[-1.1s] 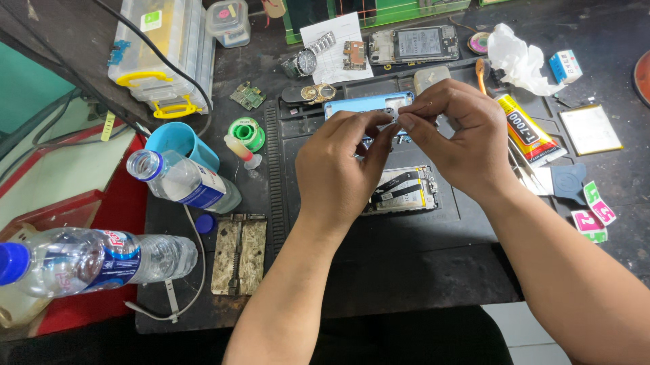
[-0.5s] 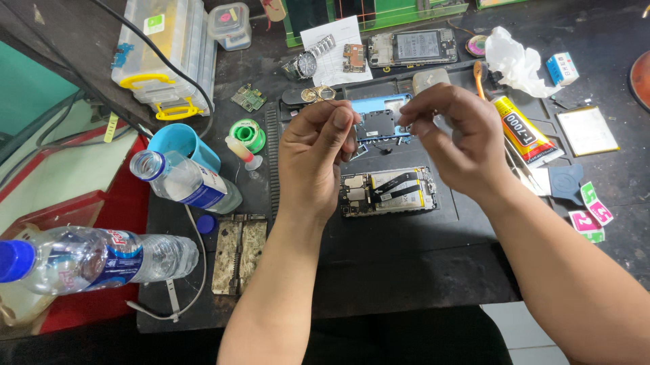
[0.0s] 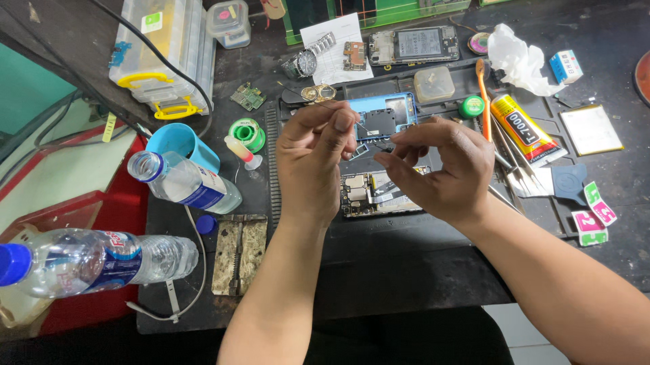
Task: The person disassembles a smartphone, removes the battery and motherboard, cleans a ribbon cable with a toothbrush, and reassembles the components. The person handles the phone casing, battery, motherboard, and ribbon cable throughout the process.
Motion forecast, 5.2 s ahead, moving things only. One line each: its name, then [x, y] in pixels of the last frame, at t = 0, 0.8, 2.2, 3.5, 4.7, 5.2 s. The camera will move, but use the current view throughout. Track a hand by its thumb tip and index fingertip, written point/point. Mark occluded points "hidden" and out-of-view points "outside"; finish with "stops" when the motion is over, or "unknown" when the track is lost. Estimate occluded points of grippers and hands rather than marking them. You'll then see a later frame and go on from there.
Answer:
opened smartphone chassis with battery and ribbon cables: [386, 194] [386, 194] [386, 194] [382, 195] [394, 189] [369, 205]
left hand: [345, 118]/[345, 111] [359, 143]/[353, 136] [406, 196]/[381, 133] [398, 216]/[393, 165] [430, 208]/[384, 162] [366, 231]/[382, 177]
right hand: [378, 154]/[400, 142] [399, 151]/[438, 146] [431, 152]/[428, 151] [434, 169]/[432, 168] [415, 200]/[415, 162] [428, 190]/[424, 186]

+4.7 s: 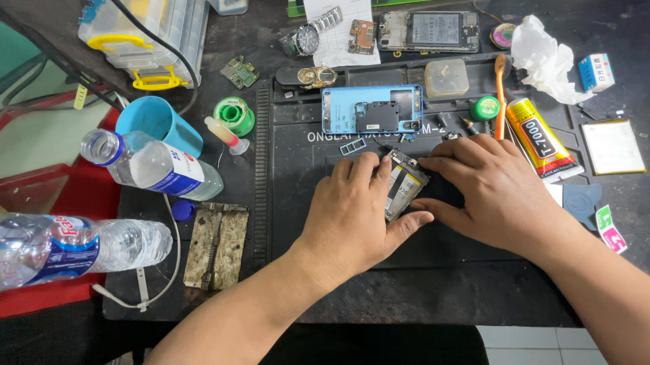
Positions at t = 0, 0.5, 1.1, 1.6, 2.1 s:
opened smartphone chassis with battery and ribbon cables: [394, 193] [364, 206] [362, 209] [366, 218] [348, 204]
left hand: [430, 217]/[386, 160] [358, 233]/[382, 176] [370, 198]/[372, 170] [388, 190]/[395, 168] [417, 251]/[389, 202]
right hand: [415, 205]/[420, 163] [430, 196]/[427, 191] [398, 204]/[400, 191] [410, 185]/[420, 186] [413, 197]/[433, 203]

